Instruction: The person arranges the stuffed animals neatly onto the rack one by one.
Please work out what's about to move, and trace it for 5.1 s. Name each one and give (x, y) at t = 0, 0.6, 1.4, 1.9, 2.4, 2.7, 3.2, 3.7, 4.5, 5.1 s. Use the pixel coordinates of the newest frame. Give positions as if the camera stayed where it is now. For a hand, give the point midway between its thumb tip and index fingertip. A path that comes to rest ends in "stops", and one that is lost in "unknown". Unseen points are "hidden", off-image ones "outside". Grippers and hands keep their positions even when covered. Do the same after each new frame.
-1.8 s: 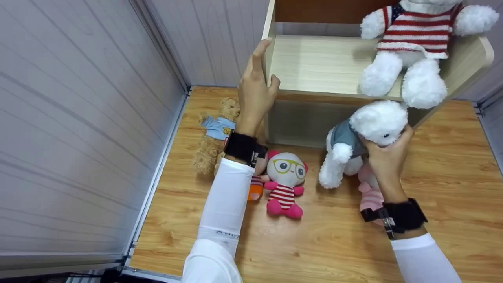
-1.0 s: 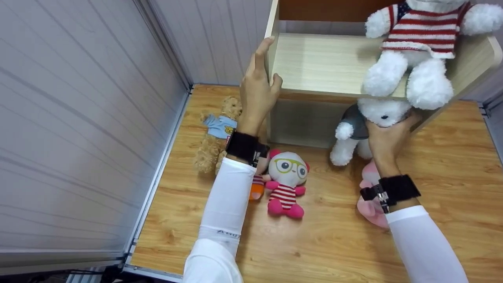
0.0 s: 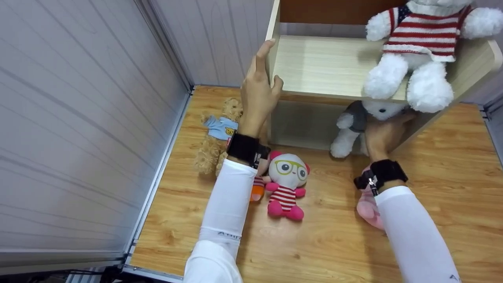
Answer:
right hand: (392, 107) (391, 105) (371, 112) (360, 115) (361, 117) (372, 122) (384, 154) (373, 166) (369, 167) (369, 168)

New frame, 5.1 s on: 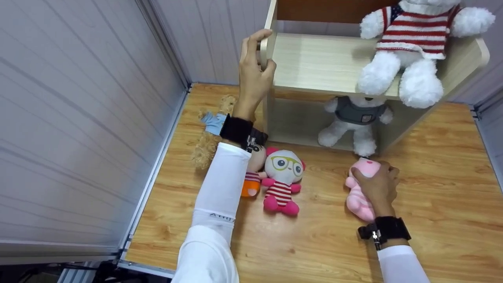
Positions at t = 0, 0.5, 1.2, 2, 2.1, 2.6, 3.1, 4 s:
pink striped plush cow: (360, 189) (361, 187) (366, 188) (365, 194) (366, 195) (360, 194) (352, 180) (343, 89)
right hand: (363, 164) (363, 164) (374, 163) (371, 174) (373, 175) (374, 176) (365, 163) (392, 89)

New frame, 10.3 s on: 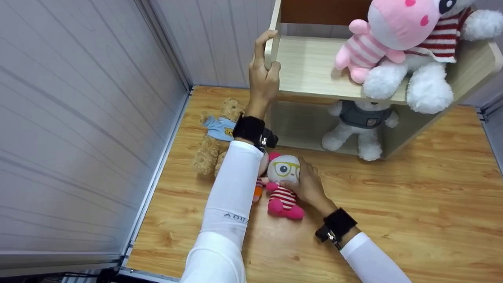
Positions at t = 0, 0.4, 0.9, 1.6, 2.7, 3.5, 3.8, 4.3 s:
pink plush panda with yellow glasses: (284, 186) (284, 185) (284, 186) (285, 186) (292, 177) (309, 137) (318, 122) (321, 114)
right hand: (288, 168) (288, 169) (290, 170) (291, 171) (298, 164) (319, 131) (328, 114) (333, 108)

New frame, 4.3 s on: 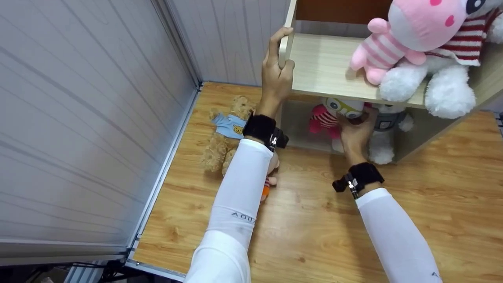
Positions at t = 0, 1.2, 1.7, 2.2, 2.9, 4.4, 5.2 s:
pink plush panda with yellow glasses: (333, 115) (336, 116) (340, 119) (341, 117) (338, 118) (343, 118) (343, 118)
right hand: (345, 109) (346, 120) (352, 123) (354, 117) (354, 116) (278, 162) (279, 162)

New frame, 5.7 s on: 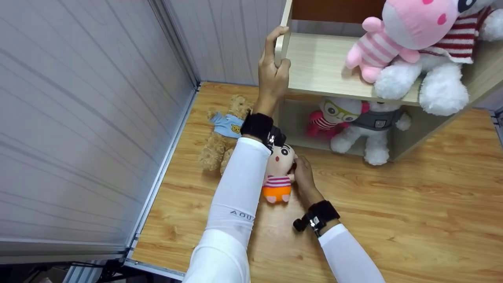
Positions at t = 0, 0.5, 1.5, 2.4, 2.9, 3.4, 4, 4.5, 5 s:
boy doll with orange shorts: (279, 169) (277, 167) (286, 163) (307, 116) (300, 111) stops
right hand: (292, 160) (281, 155) (288, 157) (313, 115) (308, 106) (307, 112) (304, 117) (311, 123) (332, 135)

